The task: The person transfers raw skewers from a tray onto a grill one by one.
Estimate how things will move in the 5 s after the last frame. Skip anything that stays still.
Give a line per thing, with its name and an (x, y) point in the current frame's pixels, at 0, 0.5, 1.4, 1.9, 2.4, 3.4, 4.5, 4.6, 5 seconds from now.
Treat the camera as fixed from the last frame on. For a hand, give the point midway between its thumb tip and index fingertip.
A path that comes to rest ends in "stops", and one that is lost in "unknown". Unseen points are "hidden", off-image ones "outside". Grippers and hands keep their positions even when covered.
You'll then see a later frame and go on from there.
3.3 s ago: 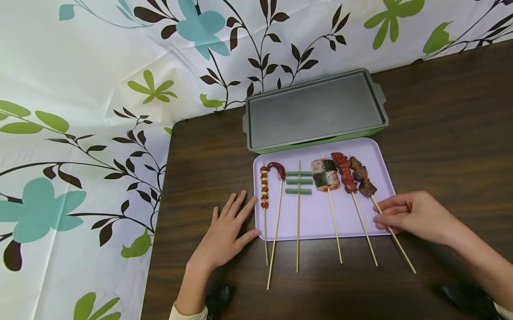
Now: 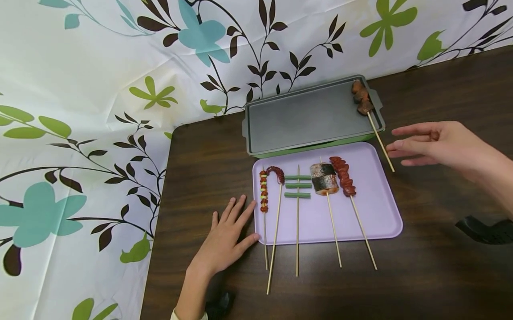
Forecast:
red meat skewer: (343, 176) (343, 176) (343, 176) (345, 176) (349, 179) (346, 102) stops
right hand: (397, 138) (399, 191) (356, 224) (366, 220) (375, 224) (359, 136) (357, 134) (359, 136) (361, 140)

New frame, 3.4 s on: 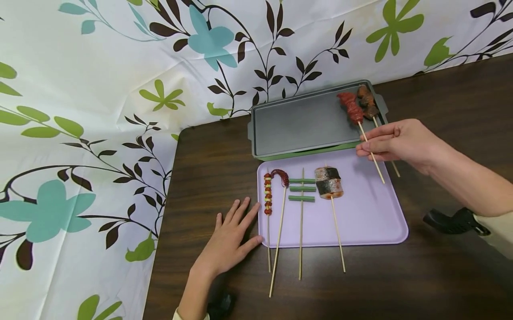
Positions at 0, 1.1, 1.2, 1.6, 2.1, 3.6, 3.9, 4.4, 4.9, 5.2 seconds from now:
fish chunk skewer: (329, 182) (329, 182) (329, 182) (329, 182) (329, 182) (331, 182) (332, 181) (333, 184) (332, 175) (343, 131)
right hand: (364, 141) (362, 139) (364, 140) (366, 144) (377, 161) (337, 231) (343, 225) (352, 229) (362, 228) (366, 182)

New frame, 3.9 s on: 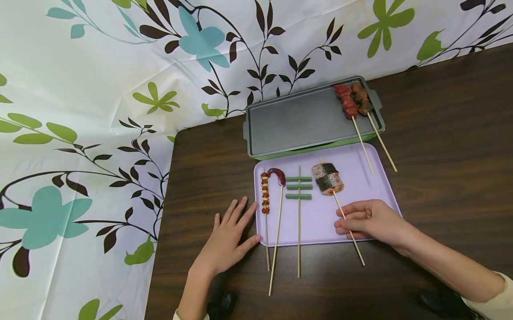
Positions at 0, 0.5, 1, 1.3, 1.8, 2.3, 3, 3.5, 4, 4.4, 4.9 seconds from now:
fish chunk skewer: (327, 179) (328, 182) (326, 172) (335, 128) (328, 110) stops
right hand: (339, 221) (348, 226) (357, 224) (360, 179) (342, 145) (339, 136) (342, 143) (353, 145) (339, 190) (307, 226) (292, 229)

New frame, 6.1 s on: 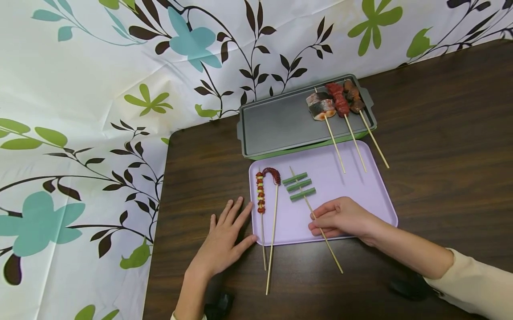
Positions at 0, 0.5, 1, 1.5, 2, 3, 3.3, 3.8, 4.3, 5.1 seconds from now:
green bean skewer: (299, 186) (293, 172) (295, 128) (293, 113) stops
right hand: (311, 223) (312, 212) (304, 156) (297, 136) (298, 137) (311, 150) (298, 192) (278, 229) (272, 233) (290, 226)

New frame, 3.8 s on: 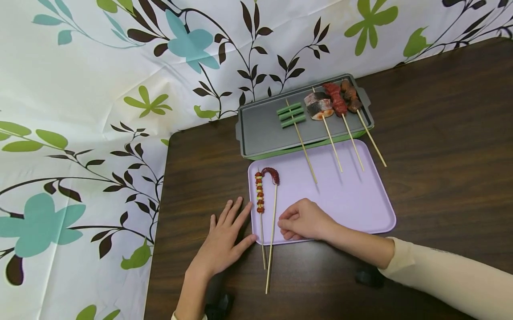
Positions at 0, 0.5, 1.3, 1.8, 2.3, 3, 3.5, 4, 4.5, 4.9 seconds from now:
octopus tentacle skewer: (273, 172) (274, 173) (274, 173) (267, 169) (264, 128) (271, 108) stops
right hand: (277, 228) (271, 233) (289, 225) (290, 225) (276, 175) (275, 145) (280, 148) (288, 159) (273, 222) (268, 233)

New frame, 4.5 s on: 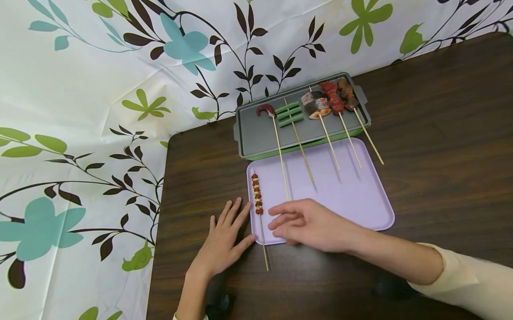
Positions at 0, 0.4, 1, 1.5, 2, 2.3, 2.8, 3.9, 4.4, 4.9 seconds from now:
red and yellow skewer: (257, 194) (257, 194) (257, 194) (257, 194) (257, 195) (260, 194) (266, 198) (250, 132) (253, 127) (254, 127)
right hand: (271, 221) (267, 233) (260, 233) (253, 236) (254, 237) (257, 237) (269, 239) (249, 161) (253, 153) (255, 156)

